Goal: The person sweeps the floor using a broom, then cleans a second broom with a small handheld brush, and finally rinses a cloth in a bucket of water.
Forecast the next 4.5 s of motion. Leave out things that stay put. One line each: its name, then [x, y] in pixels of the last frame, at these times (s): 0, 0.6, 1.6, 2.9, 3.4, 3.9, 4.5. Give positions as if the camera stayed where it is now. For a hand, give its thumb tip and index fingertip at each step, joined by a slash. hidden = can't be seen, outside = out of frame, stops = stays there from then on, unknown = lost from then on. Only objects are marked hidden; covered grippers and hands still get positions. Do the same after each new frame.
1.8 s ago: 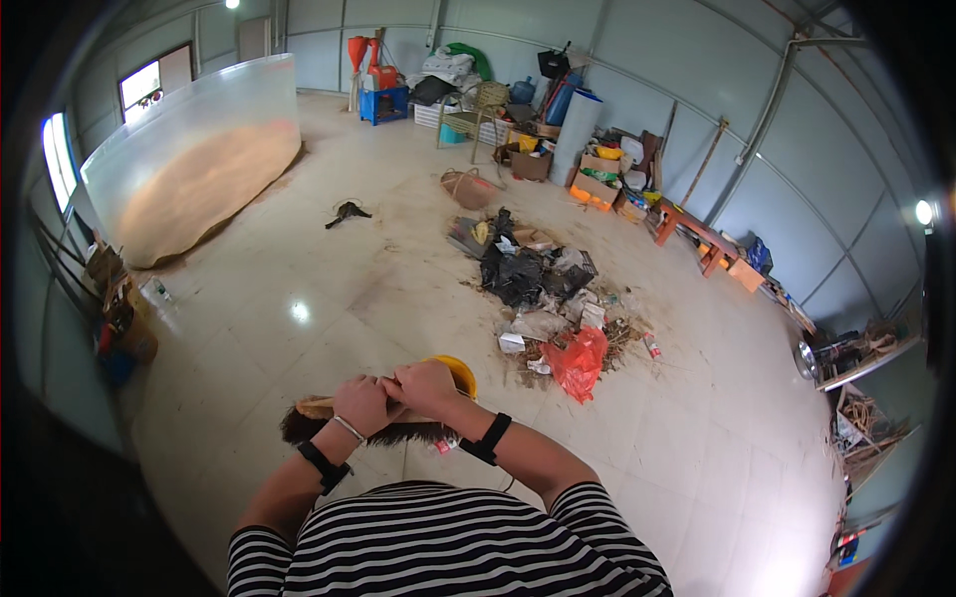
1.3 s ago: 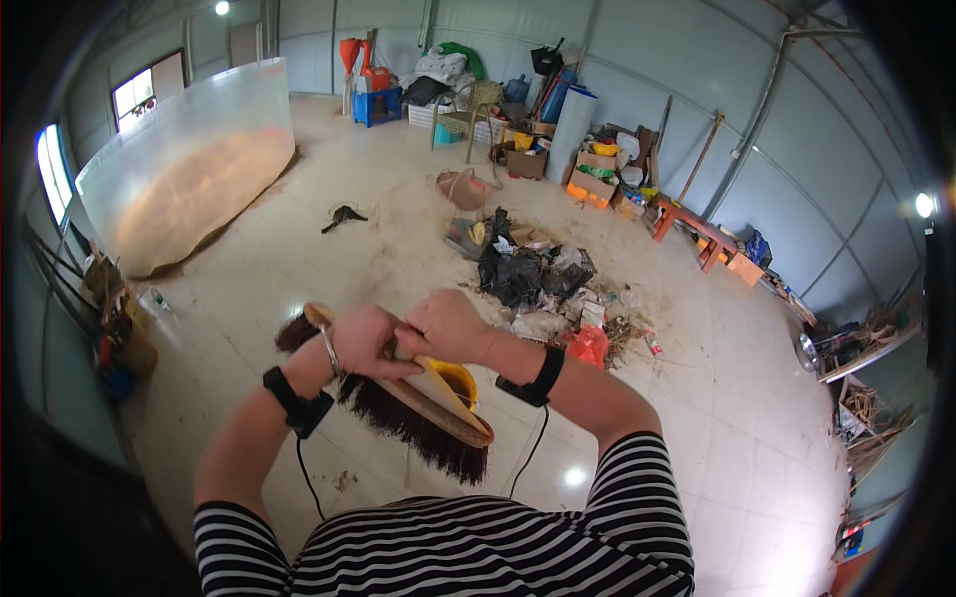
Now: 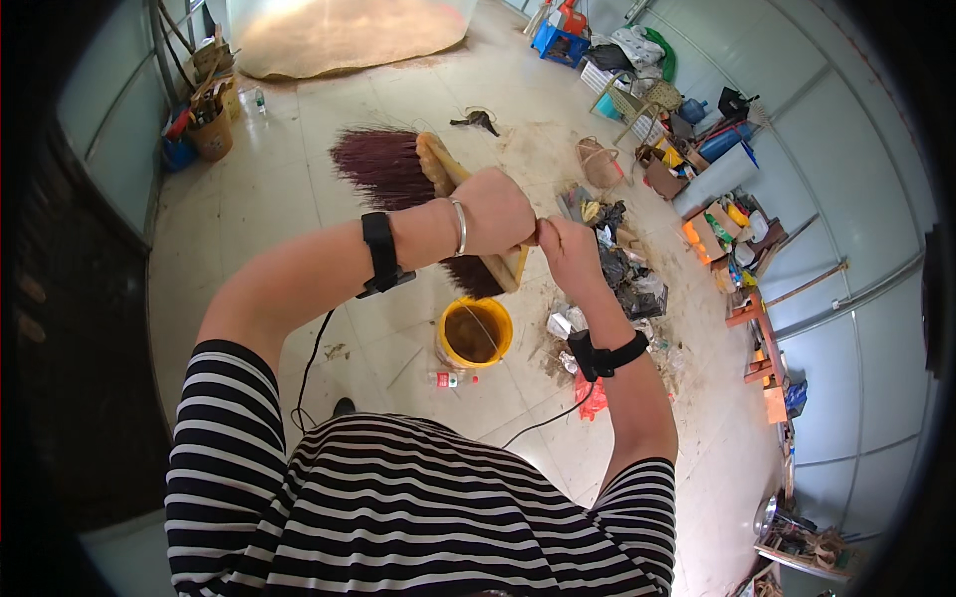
yellow broom head with maroon bristles: [433, 194] [435, 189] [430, 188] [406, 231] [411, 264] [387, 278] [388, 288]
short red plastic handle stub: [536, 231] [537, 235] [515, 249] [550, 242] [556, 270] [539, 288] [511, 399]
left hand: [513, 240]/[503, 221] [507, 239]/[499, 226] [487, 248]/[481, 231] [460, 249]/[451, 228] [424, 267]/[406, 250] [396, 283]/[378, 265] [398, 296]/[382, 277]
right hand: [540, 222]/[549, 232] [538, 227]/[533, 244] [516, 267]/[523, 255] [556, 253]/[562, 233] [564, 282]/[566, 268] [553, 291]/[538, 283] [514, 396]/[508, 386]

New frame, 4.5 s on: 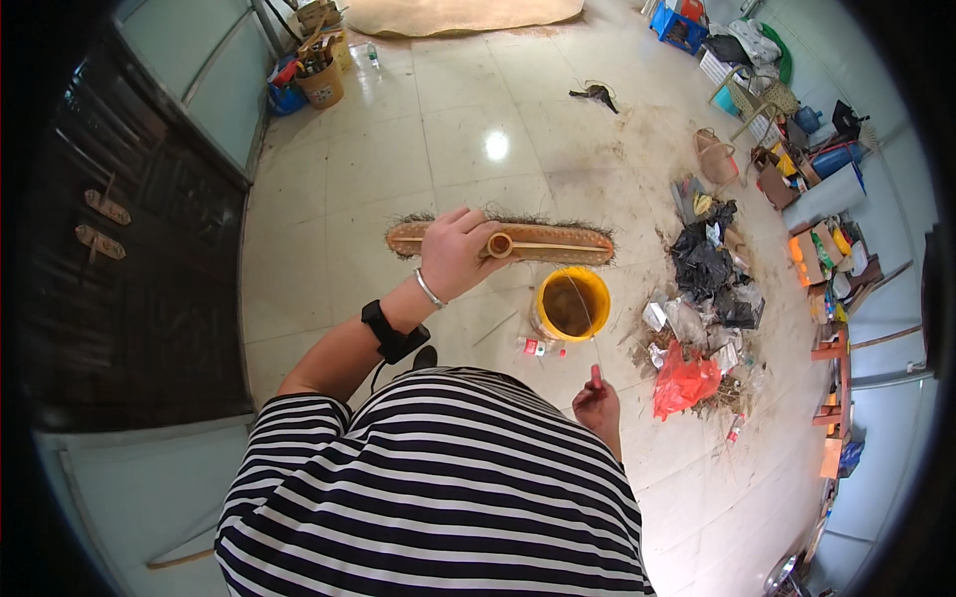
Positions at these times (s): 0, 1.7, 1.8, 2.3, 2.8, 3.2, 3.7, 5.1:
yellow broom head with maroon bristles: [500, 242] [436, 294] [441, 293] [455, 294] [522, 262] [548, 231] [565, 232] [582, 319]
short red plastic handle stub: [596, 379] [642, 391] [637, 395] [566, 428] hidden hidden hidden hidden
left hand: [509, 251]/[496, 230] [415, 285]/[398, 271] [420, 284]/[403, 271] [437, 279]/[424, 265] [512, 239]/[502, 226] [516, 186]/[516, 196] [559, 234]/[554, 220] [555, 312]/[576, 313]
right hand: [600, 376]/[597, 365] [655, 395]/[654, 382] [650, 396]/[648, 385] [590, 413]/[587, 413] [643, 302]/[643, 286] [600, 321]/[599, 315] [562, 315]/[569, 306] [585, 357]/[602, 342]

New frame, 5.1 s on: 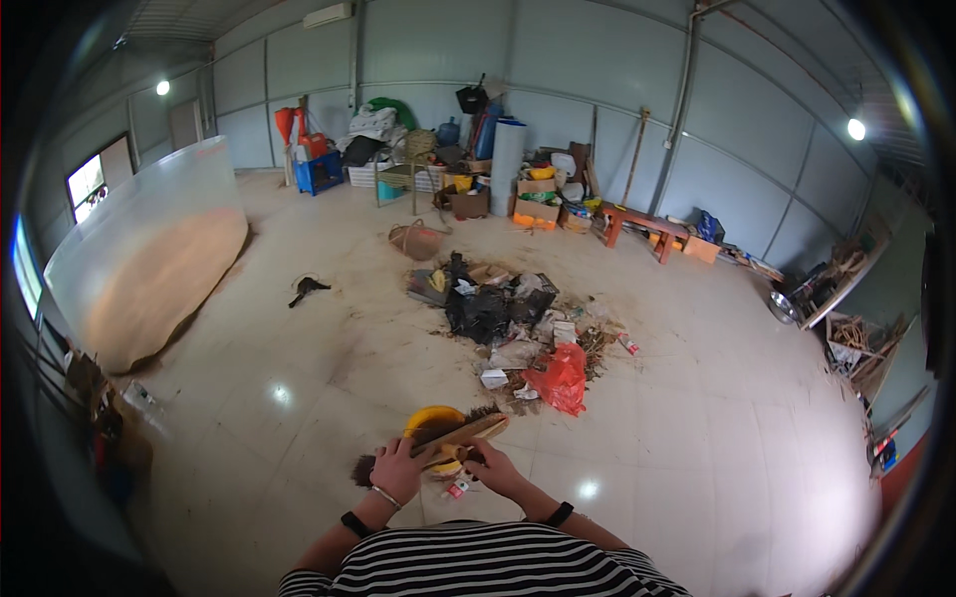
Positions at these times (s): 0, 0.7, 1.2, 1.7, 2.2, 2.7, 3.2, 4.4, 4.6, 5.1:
yellow broom head with maroon bristles: [436, 445] [399, 468] [437, 425] [528, 402] [657, 335] [643, 342] hidden hidden [683, 297] [722, 261]
left hand: [418, 461]/[429, 446] [372, 485]/[380, 476] [405, 452]/[407, 444] [510, 407]/[500, 405] [644, 333]/[638, 335] [639, 334]/[633, 333] [616, 364]/[609, 365] [681, 310]/[676, 310] [685, 298]/[680, 298] [720, 255]/[717, 256]
right hand: [466, 458]/[464, 440] [429, 478]/[431, 458] [496, 469]/[499, 463] [642, 462]/[639, 464] [707, 497]/[704, 500] [701, 511]/[697, 513] [776, 402]/[774, 403] [768, 327]/[767, 328] [760, 352]/[760, 356] [761, 348]/[762, 351]

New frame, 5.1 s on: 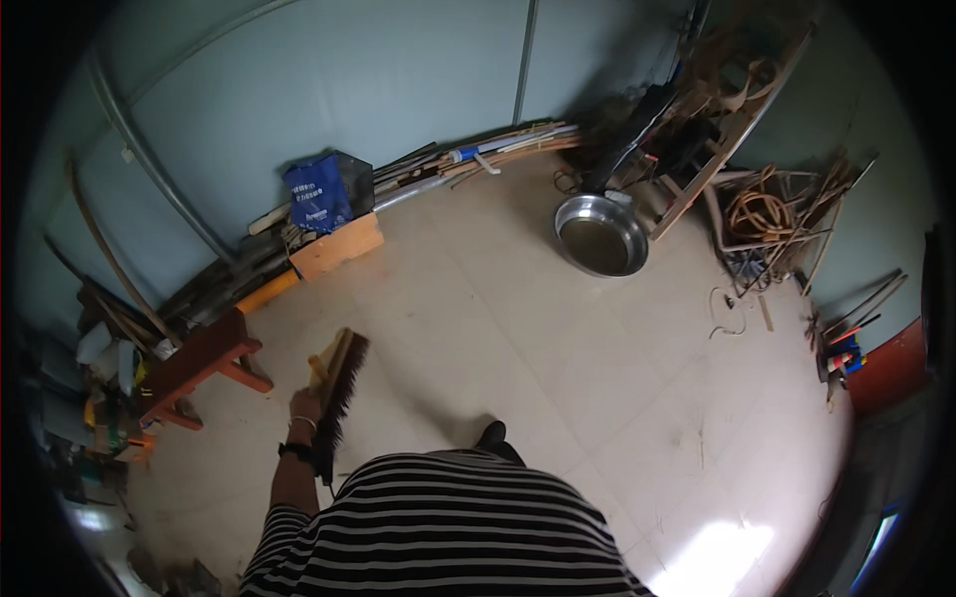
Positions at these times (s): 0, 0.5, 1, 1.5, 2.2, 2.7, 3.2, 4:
yellow broom head with maroon bristles: [335, 391] [328, 455] [395, 211] [407, 219] [442, 132] [458, 158] [457, 175] [458, 164]
left hand: [315, 388]/[312, 390] [342, 456]/[341, 462] [389, 204]/[385, 208] [400, 213]/[397, 223] [433, 132]/[431, 133] [456, 157]/[452, 156] [454, 174]/[451, 174] [452, 168]/[452, 166]
right hand: [549, 509]/[553, 511] [582, 323]/[578, 325] [585, 299]/[584, 300] [584, 208]/[583, 212] [519, 162]/[518, 167] [497, 166]/[497, 171] stops

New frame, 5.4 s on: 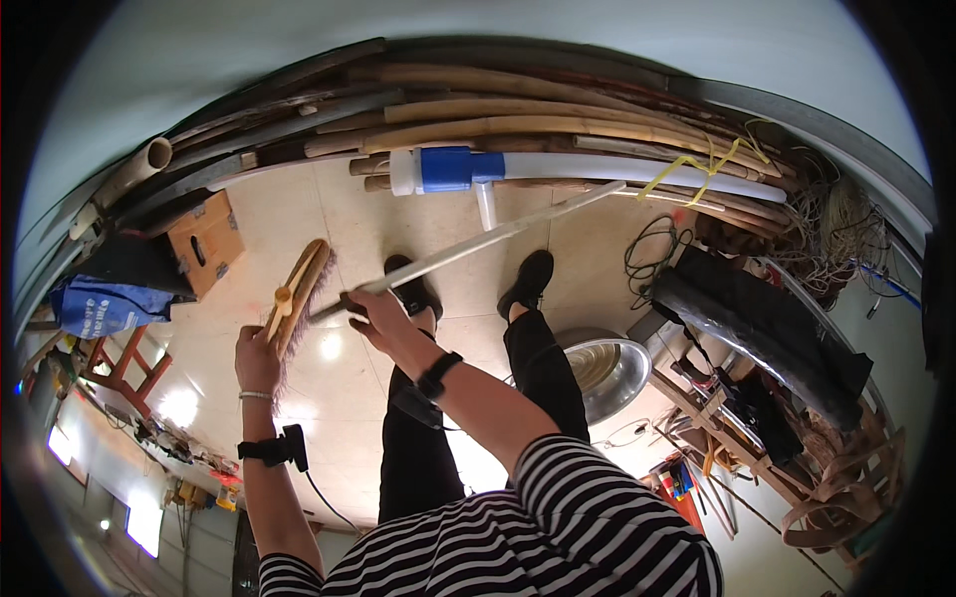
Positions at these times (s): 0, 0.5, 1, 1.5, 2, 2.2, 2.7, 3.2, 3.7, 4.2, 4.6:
yellow broom head with maroon bristles: [294, 306] [293, 333] [221, 391] [187, 539] [192, 552] [200, 581] outside outside outside outside outside
long pale wooden pole: [475, 243] [579, 285] [631, 350] [583, 443] [581, 497] [598, 518] [567, 517] [573, 511] [590, 470] [582, 497] [567, 500]
left hand: [270, 339]/[271, 322] [274, 366]/[275, 346] [233, 419]/[226, 391] [211, 548]/[193, 535] [216, 560]/[205, 547] [232, 588]/[217, 578] outside outside outside outside outside
right hand: [354, 290]/[358, 290] [560, 296]/[558, 295] [682, 485]/[698, 461] [700, 537]/[713, 533] [737, 561]/[747, 575] [752, 573]/[761, 585] [688, 566]/[692, 536] [663, 551]/[677, 547] [699, 521]/[743, 496] [718, 533]/[752, 522] [646, 544]/[665, 508]

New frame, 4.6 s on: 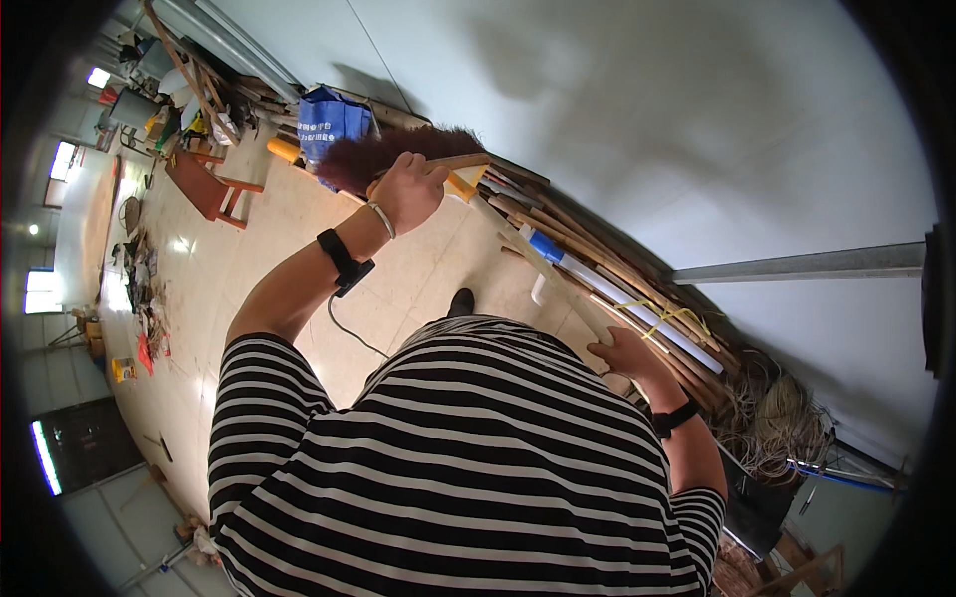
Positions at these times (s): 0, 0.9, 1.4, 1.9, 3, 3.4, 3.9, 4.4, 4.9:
yellow broom head with maroon bristles: [421, 164] [467, 191] [513, 292] [314, 255] [174, 510] [184, 517] [204, 527] [228, 559] [196, 558]
long pale wooden pole: [563, 288] [552, 296] [558, 327] [368, 290] [192, 418] [193, 429] [196, 452] [208, 490] [192, 505]
left hand: [429, 187]/[427, 183] [435, 256]/[441, 236] [381, 471]/[385, 472] [321, 397]/[320, 393] [203, 514]/[196, 503] [193, 513]/[191, 513] [212, 522]/[212, 521] [235, 552]/[236, 552] [202, 553]/[202, 552]
right hand: [591, 343]/[600, 347] [569, 331]/[574, 335] [567, 338]/[569, 341] [387, 298]/[386, 306] [183, 344]/[191, 349] [180, 368]/[183, 360] [174, 394]/[175, 390] [177, 443]/[179, 438] [169, 463]/[174, 461]

